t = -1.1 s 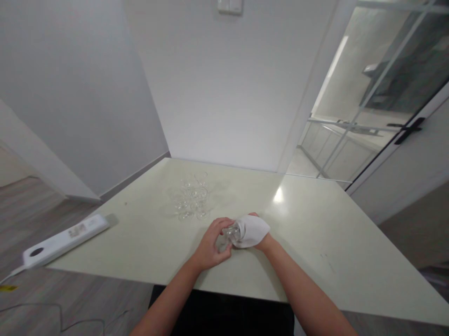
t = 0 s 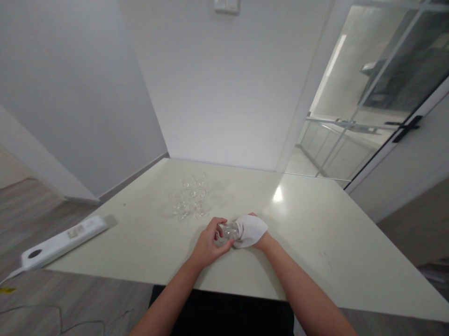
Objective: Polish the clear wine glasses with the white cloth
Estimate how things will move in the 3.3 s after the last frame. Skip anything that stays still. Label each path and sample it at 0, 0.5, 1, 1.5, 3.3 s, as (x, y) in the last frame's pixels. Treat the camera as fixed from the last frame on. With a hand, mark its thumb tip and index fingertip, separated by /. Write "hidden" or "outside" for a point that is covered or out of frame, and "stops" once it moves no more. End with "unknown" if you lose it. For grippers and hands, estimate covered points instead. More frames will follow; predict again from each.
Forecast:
clear wine glass: (227, 233) (227, 233) (227, 232) (226, 232) (224, 224)
left hand: (231, 240)/(226, 223) (231, 240)/(226, 224) (231, 240)/(226, 224) (231, 240)/(226, 224) (220, 231)/(218, 215)
right hand: (234, 240)/(238, 232) (234, 237)/(239, 235) (233, 238)/(239, 235) (231, 240)/(238, 234) (239, 220)/(237, 214)

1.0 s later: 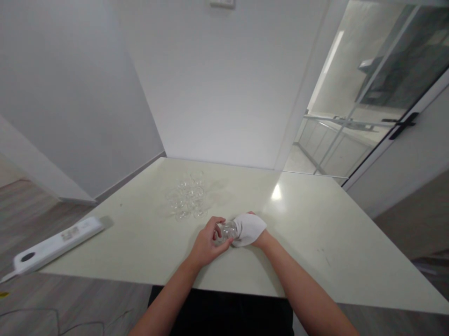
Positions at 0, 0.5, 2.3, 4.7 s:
clear wine glass: (226, 231) (225, 231) (222, 223) (257, 187)
left hand: (230, 239)/(225, 223) (230, 239)/(224, 223) (218, 231)/(216, 215) (266, 183)/(260, 170)
right hand: (232, 237)/(238, 234) (230, 239)/(237, 233) (238, 219)/(236, 213) unknown

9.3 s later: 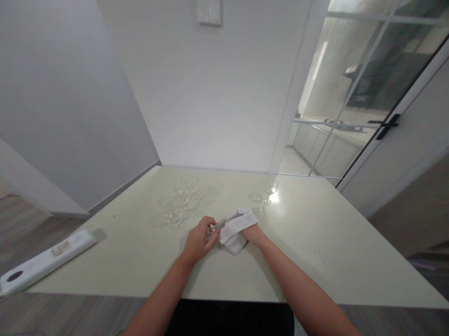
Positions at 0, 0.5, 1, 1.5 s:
left hand: (217, 230)/(215, 226) (210, 223)/(210, 230) (211, 223)/(211, 228) (204, 221)/(206, 225)
right hand: (233, 222)/(232, 222) (227, 233)/(224, 227) (236, 217)/(232, 218) (236, 214)/(229, 217)

